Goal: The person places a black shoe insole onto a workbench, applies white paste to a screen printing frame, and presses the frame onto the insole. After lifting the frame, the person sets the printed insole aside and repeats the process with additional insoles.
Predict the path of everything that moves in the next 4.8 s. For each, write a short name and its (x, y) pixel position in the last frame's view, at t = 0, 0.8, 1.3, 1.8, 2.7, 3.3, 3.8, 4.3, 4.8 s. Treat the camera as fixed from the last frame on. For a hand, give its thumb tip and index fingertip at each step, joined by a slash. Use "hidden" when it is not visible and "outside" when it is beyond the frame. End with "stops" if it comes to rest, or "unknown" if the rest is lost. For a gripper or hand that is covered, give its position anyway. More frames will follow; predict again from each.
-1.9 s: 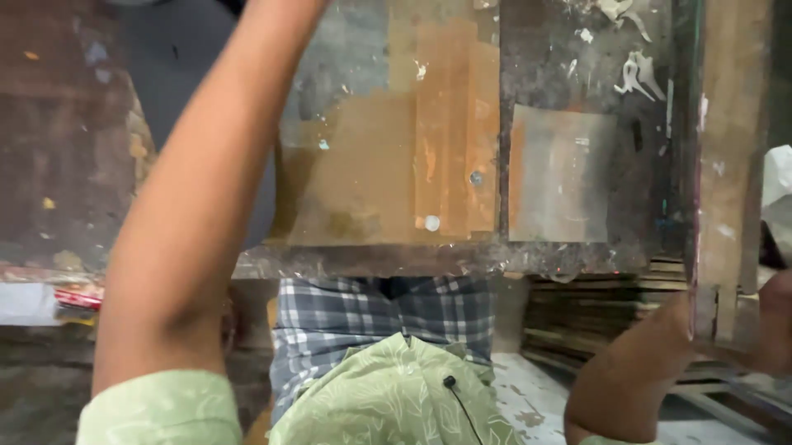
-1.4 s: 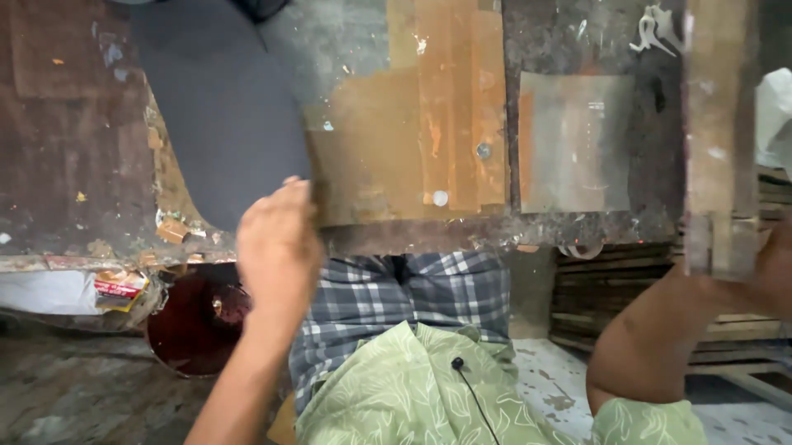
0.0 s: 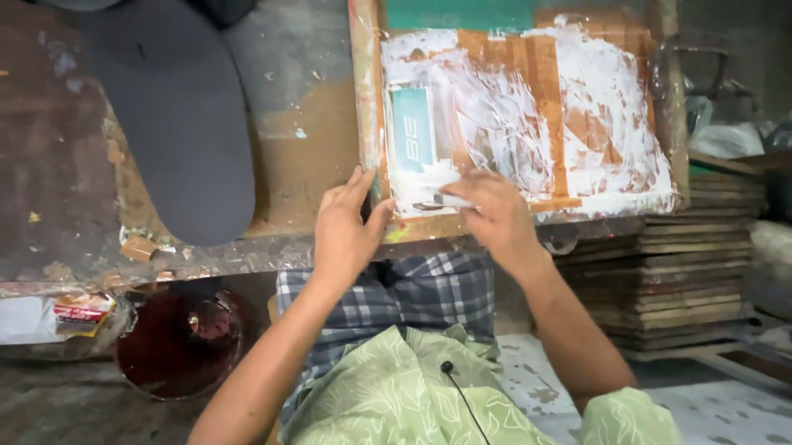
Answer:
wooden screen printing frame: (520, 99) (517, 88) (669, 105) (671, 123) (674, 153) (574, 108) (519, 111) (715, 156) (681, 135)
small paste-covered squeegee: (448, 192) (446, 190) (748, 162) (749, 165) (751, 170) (583, 180) (457, 206) (780, 172) (753, 165)
black shoe insole: (176, 117) (176, 117) (176, 117) (176, 117) (418, 86) (411, 95) stops
left hand: (389, 203)/(367, 167) (396, 203)/(386, 161) (388, 101)/(376, 95) unknown
right hand: (464, 207)/(449, 185) (467, 213)/(449, 191) (761, 218)/(785, 194) unknown

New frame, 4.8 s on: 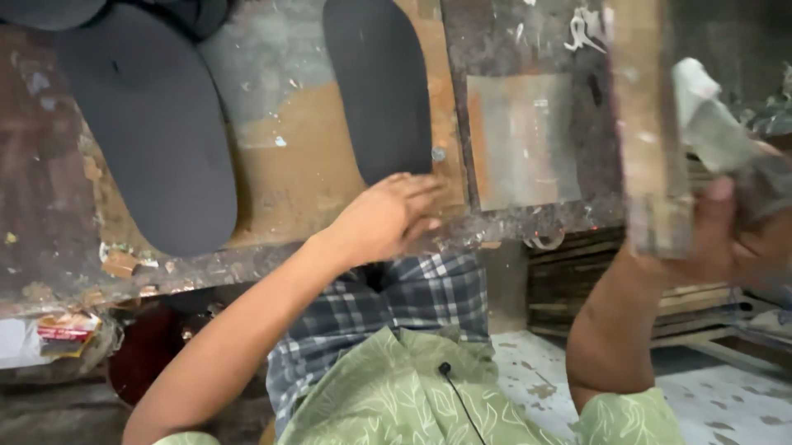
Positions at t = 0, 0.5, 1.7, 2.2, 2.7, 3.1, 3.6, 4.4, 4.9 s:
wooden screen printing frame: (650, 105) (486, 68) (475, 70) (646, 75) (654, 84) (659, 89) (658, 131) (514, 81) (496, 79)
small paste-covered squeegee: (720, 130) (412, 145) (421, 173) (718, 110) (716, 106) (715, 104) (733, 136) (469, 157) (427, 161)
black shoe insole: (151, 127) (151, 127) (151, 127) (151, 127) (151, 127) (191, 124) (400, 76) hidden hidden
left hand: (424, 224)/(443, 190) (362, 174)/(338, 149) (366, 194)/(344, 151) (364, 95)/(346, 90) unknown
right hand: (720, 184)/(728, 179) (436, 165)/(420, 146) (434, 202)/(418, 180) (736, 162)/(751, 135) unknown

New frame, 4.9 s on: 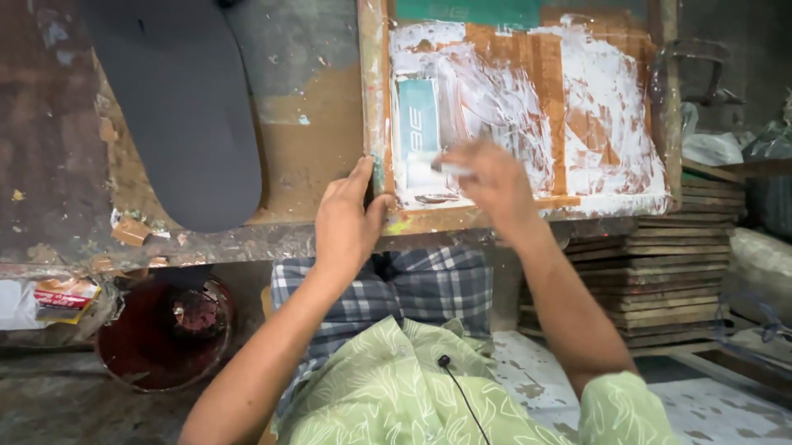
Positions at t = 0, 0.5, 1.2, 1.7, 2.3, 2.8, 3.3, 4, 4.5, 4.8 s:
wooden screen printing frame: (520, 93) (515, 92) (653, 110) (660, 116) (670, 123) (676, 150) (671, 132) (621, 81) (523, 86) (519, 96)
small paste-covered squeegee: (443, 167) (426, 179) (731, 145) (736, 137) (741, 126) (752, 150) (745, 149) (622, 164) (467, 68) (484, 170)
black shoe insole: (183, 105) (183, 105) (183, 105) (183, 105) (336, 125) (424, 80) (430, 80) (415, 72) stops
left hand: (388, 200)/(366, 157) (388, 204)/(368, 159) (385, 94)/(373, 87) (230, 31)/outside (417, 207)/(401, 168) (452, 184)/(465, 153) (450, 178)/(465, 142) (455, 195)/(455, 136) (381, 171)/(362, 135) (392, 174)/(365, 137)
right hand: (459, 179)/(442, 159) (443, 203)/(419, 178) (746, 206)/(763, 180) unknown

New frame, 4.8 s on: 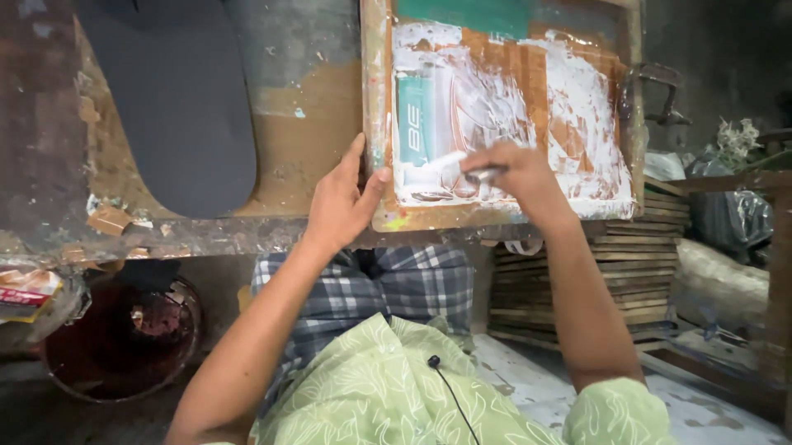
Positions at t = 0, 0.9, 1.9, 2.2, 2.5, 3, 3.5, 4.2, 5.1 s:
wooden screen printing frame: (504, 101) (494, 88) (499, 80) (587, 100) (621, 100) (669, 100) (642, 121) (627, 141) (505, 95)
small paste-covered squeegee: (470, 171) (433, 195) (436, 176) (628, 144) hidden hidden hidden (690, 157) (419, 93)
black shoe insole: (407, 75) (407, 75) (407, 75) (407, 75) (422, 82) hidden hidden hidden hidden
black shoe insole: (173, 93) (173, 93) (173, 93) (173, 93) (173, 93) (173, 93) (358, 96) (412, 93) hidden
left hand: (385, 171)/(357, 136) (380, 187)/(357, 152) (386, 190)/(379, 153) (398, 114)/(393, 86) (387, 91)/(379, 78) (262, 91)/(184, 39) (427, 203)/(402, 153) (467, 242)/(455, 180) (384, 194)/(360, 153)
right hand: (496, 181)/(468, 162) (442, 209)/(426, 188) (454, 195)/(439, 171) (641, 186)/(661, 163) unknown

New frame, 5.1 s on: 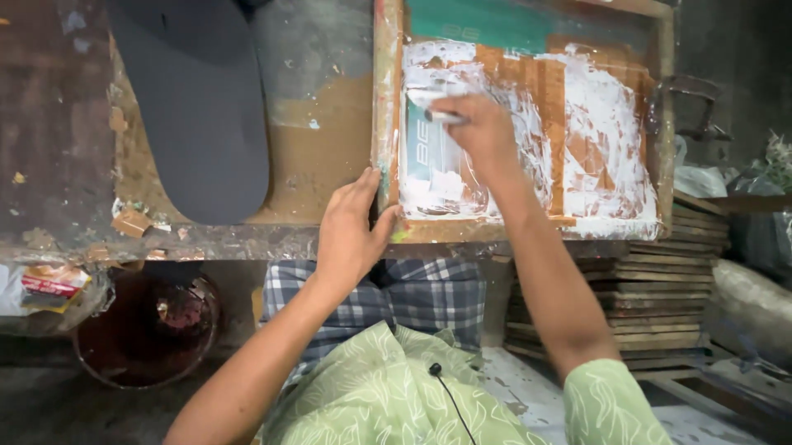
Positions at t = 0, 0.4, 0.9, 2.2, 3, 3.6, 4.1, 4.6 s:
wooden screen printing frame: (522, 114) (520, 113) (654, 127) (671, 172) (672, 190) (541, 120) (528, 111) (521, 111)
small paste-covered squeegee: (436, 109) (437, 205) (716, 170) (723, 179) (736, 203) (501, 184) (454, 195) (432, 167)
black shoe insole: (192, 99) (192, 99) (192, 99) (369, 128) (432, 110) hidden hidden hidden
left hand: (396, 209)/(373, 168) (398, 207)/(379, 169) (388, 114)/(372, 113) (417, 215)/(411, 192) (448, 210)/(465, 182) (416, 181)/(400, 153) (400, 194)/(380, 157) (395, 201)/(380, 159)
right hand: (451, 133)/(435, 111) (454, 222)/(436, 197) (722, 223)/(747, 200) (733, 220)/(734, 187) (749, 237)/(775, 216) (504, 198)/(502, 172) (465, 207)/(454, 187) (444, 197)/(426, 173)

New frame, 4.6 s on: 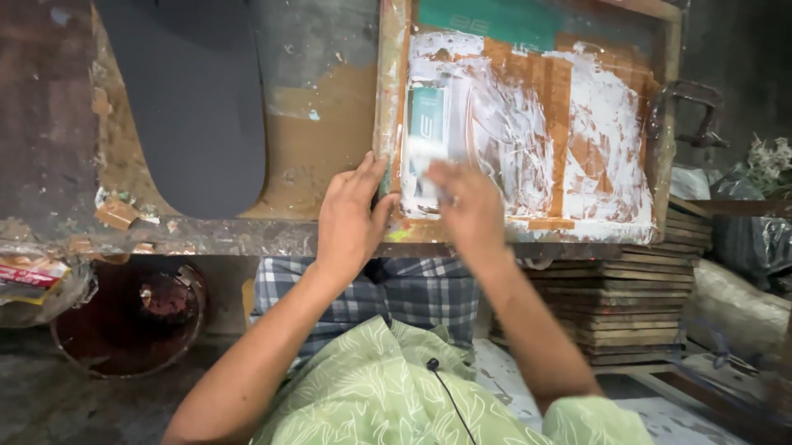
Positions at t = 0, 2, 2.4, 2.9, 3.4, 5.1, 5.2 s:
wooden screen printing frame: (526, 114) hidden (657, 173) (588, 127) (543, 108) (690, 152) (686, 147)
small paste-covered squeegee: (433, 167) hidden (721, 188) (574, 189) (464, 141) (742, 204) (736, 188)
black shoe insole: (186, 93) (324, 139) (434, 94) (449, 90) hidden hidden hidden
left hand: (395, 201)/(381, 157) (396, 225)/(384, 189) (489, 202)/(476, 140) (474, 207)/(460, 150) (408, 199)/(380, 159) unknown

